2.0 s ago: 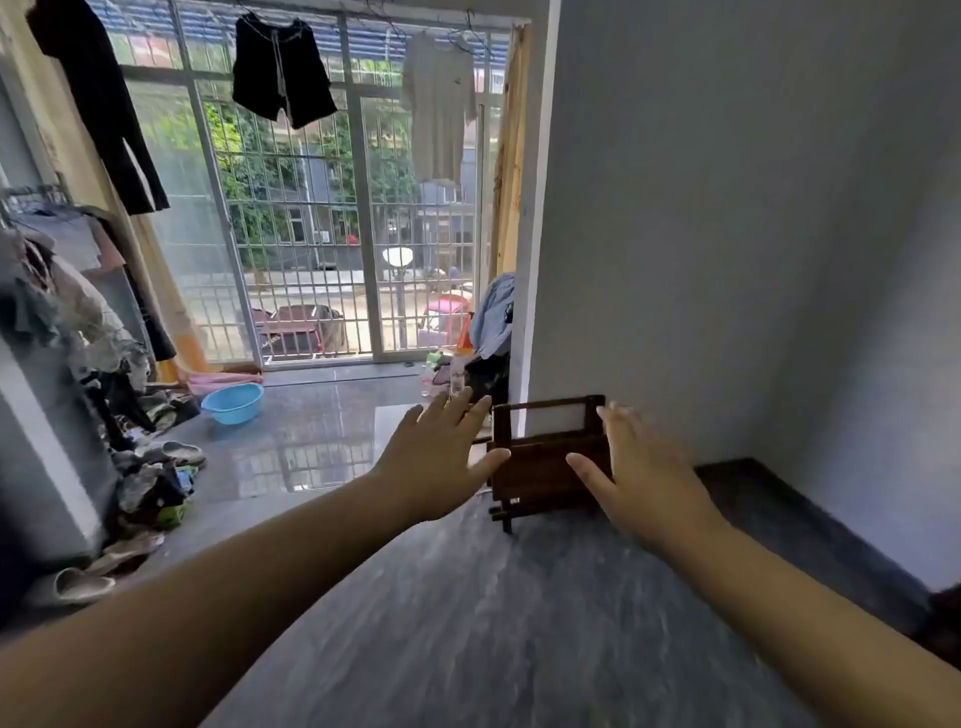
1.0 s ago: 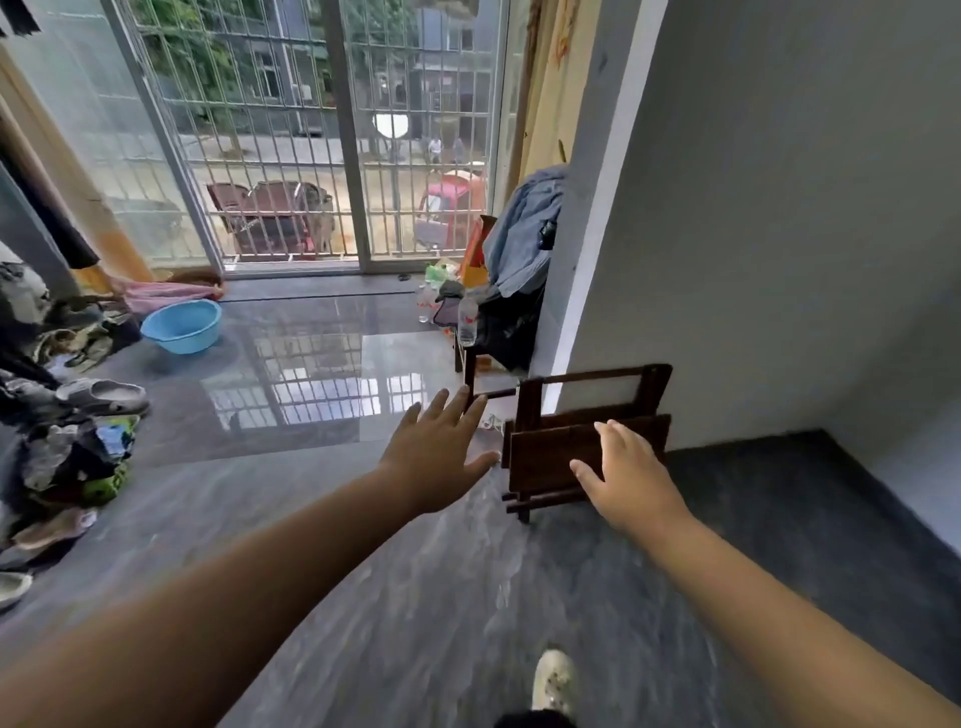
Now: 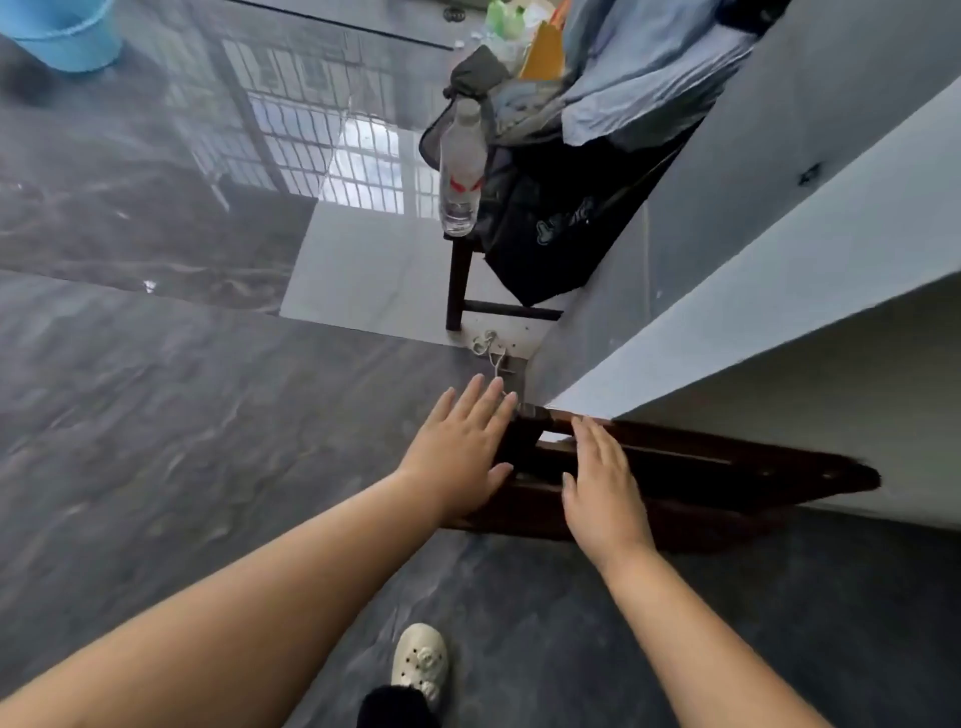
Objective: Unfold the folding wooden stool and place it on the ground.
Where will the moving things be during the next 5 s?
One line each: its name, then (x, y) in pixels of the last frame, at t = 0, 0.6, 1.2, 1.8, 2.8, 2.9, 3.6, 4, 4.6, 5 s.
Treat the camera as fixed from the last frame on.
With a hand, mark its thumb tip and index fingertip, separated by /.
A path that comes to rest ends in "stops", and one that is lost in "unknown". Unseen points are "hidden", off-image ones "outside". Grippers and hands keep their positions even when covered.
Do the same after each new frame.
folding wooden stool: (661, 480) (664, 500) (590, 654) outside outside outside outside outside outside hidden
left hand: (514, 452)/(514, 381) (506, 504)/(523, 454) (423, 687)/(467, 623) outside outside outside outside outside outside outside
right hand: (565, 465)/(578, 409) (577, 498)/(607, 470) (564, 643)/(565, 627) outside outside outside outside outside outside outside

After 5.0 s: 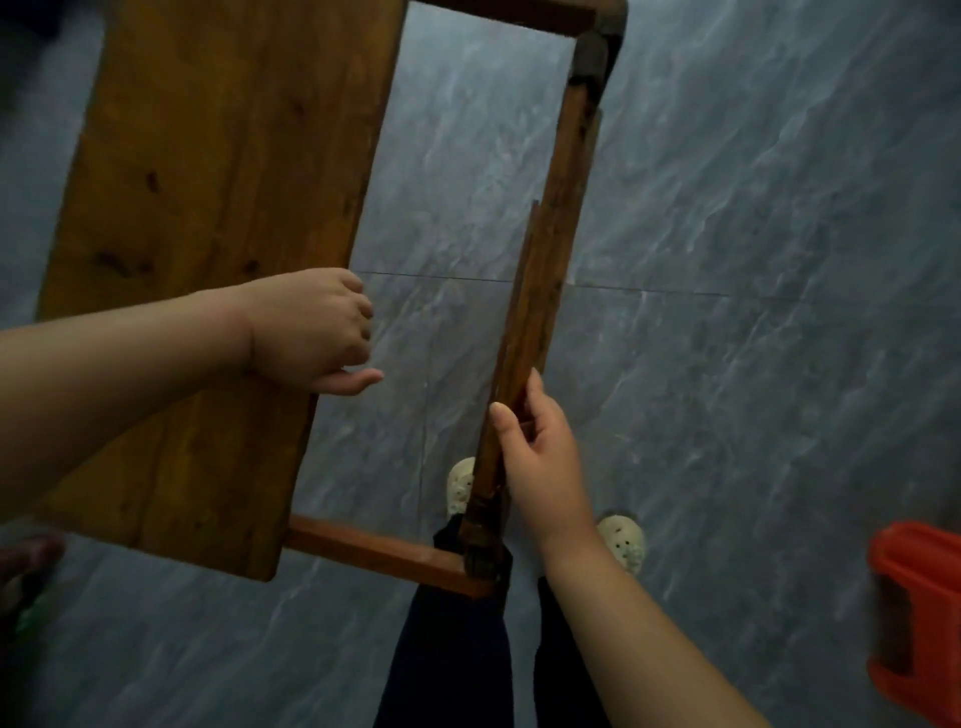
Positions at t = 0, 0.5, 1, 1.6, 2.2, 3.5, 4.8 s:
folding wooden stool: (338, 248) (290, 235) (355, 242) (551, 300) (698, 335) (481, 263) (500, 272)
left hand: (394, 366)/(326, 358) (365, 366)/(301, 349) (404, 360)/(340, 355) (411, 366)/(339, 361) (525, 423)/(452, 415) (467, 369)/(422, 368) (498, 380)/(469, 384)
right hand: (496, 398)/(519, 355) (523, 452)/(499, 396) unknown

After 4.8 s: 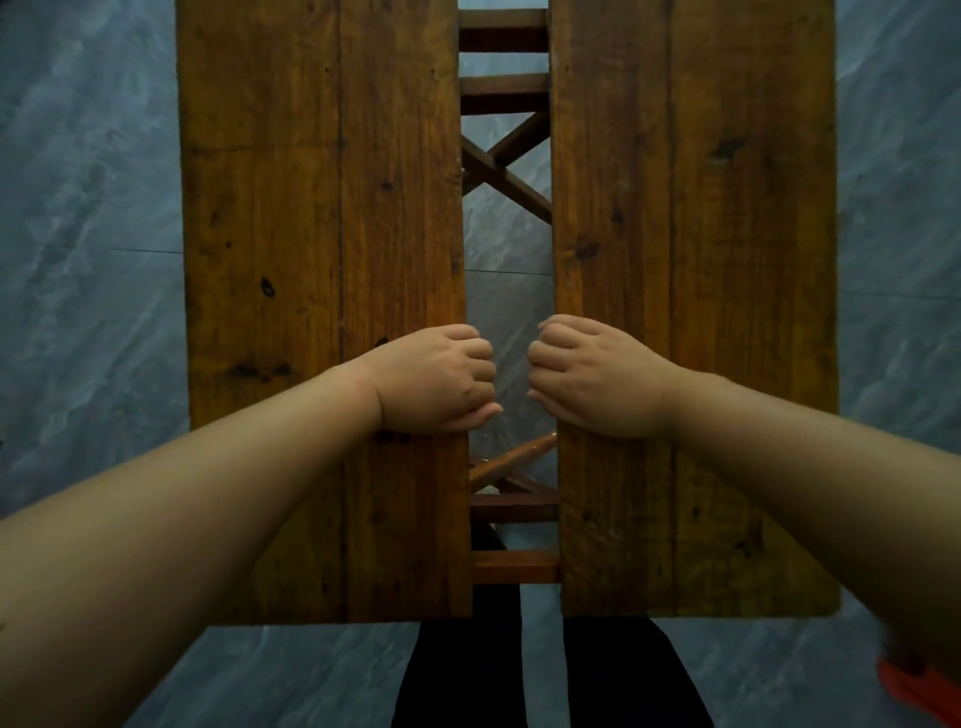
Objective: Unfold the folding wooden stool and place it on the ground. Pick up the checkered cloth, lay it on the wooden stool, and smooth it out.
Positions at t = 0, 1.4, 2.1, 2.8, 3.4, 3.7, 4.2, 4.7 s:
folding wooden stool: (510, 285) (496, 286) (513, 328) (535, 338) stops
left hand: (504, 402)/(468, 404) (420, 415)/(319, 364) (426, 485)/(343, 412) (485, 578)/(455, 479) (501, 598)/(466, 469) unknown
right hand: (531, 390)/(540, 390) (652, 408)/(747, 346) (660, 529)/(767, 490) (582, 584)/(621, 500) (648, 620)/(682, 505) unknown

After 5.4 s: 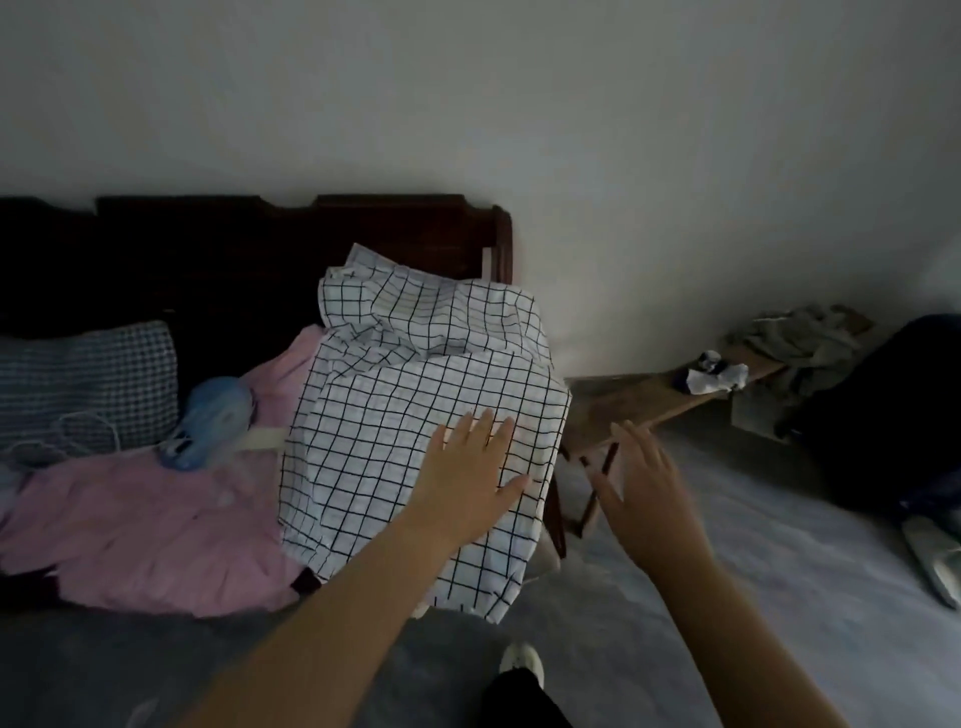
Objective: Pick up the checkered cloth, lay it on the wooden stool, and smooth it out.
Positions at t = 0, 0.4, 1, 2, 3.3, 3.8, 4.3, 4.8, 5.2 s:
white checkered cloth: (420, 413) (420, 413) (420, 413) (418, 372) (448, 427) (559, 553) outside outside outside
left hand: (528, 468)/(510, 406) (554, 468)/(533, 431) (536, 507)/(536, 455) (375, 432)/(388, 411) (355, 466)/(325, 477) outside outside unknown
right hand: (587, 464)/(613, 423) (576, 437)/(586, 415) (565, 461)/(580, 447) (495, 389)/(486, 392) (582, 447)/(587, 431) (836, 697)/(830, 637) outside unknown

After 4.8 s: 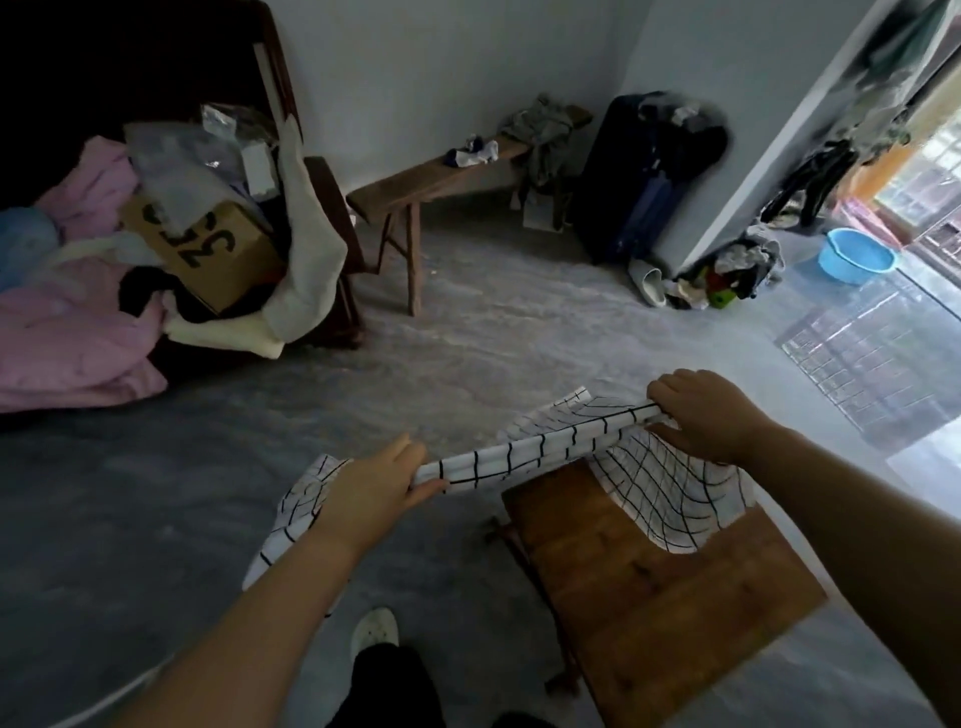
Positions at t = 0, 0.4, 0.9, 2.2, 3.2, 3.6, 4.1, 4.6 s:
white checkered cloth: (533, 447) (617, 523) (592, 495) (695, 419) (720, 535) (705, 559) (672, 565) (658, 569)
left hand: (444, 480)/(413, 479) (564, 590)/(532, 590) (545, 506)/(511, 512) (783, 473)/(765, 476) (813, 720)/(819, 726) outside outside outside
right hand: (653, 431)/(660, 404) (822, 544)/(778, 511) (776, 452)/(743, 431) (896, 342)/(874, 337) outside (939, 609)/(940, 598) (894, 651)/(883, 640) (859, 672)/(851, 664)

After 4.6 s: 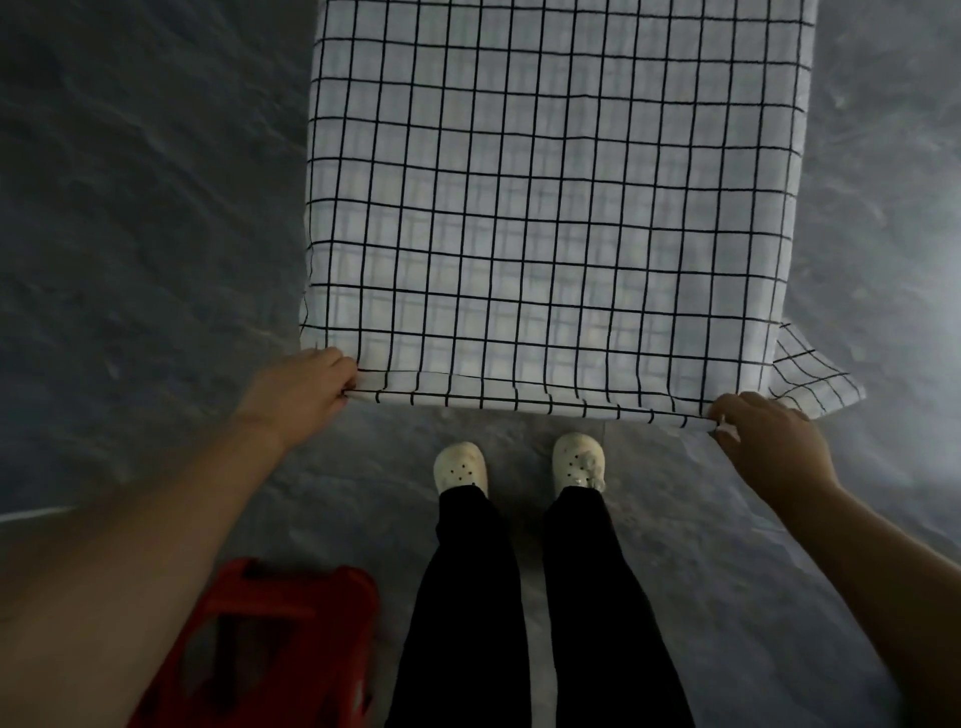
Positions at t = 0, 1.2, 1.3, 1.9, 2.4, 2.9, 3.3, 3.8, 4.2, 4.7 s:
white checkered cloth: (553, 203) (548, 178) (543, 174) (452, 196) (416, 208) (371, 235) (386, 258) (384, 256) (392, 254) (425, 213)
left hand: (339, 398)/(343, 384) (378, 337)/(354, 248) (372, 331)/(337, 246) (300, 354)/(259, 350) (310, 345)/(332, 350) (262, 357)/(271, 357) (262, 385)/(268, 398) (268, 397)/(247, 368) (249, 411)/(230, 408) (332, 406)/(325, 418)
right hand: (714, 433)/(713, 422) (568, 353)/(590, 255) (539, 351)/(555, 258) (392, 356)/(356, 289) (381, 355)/(352, 289) (347, 379)/(331, 308) (353, 381)/(337, 314) (364, 372)/(348, 308) (374, 366)/(363, 298) (387, 359)/(367, 297)

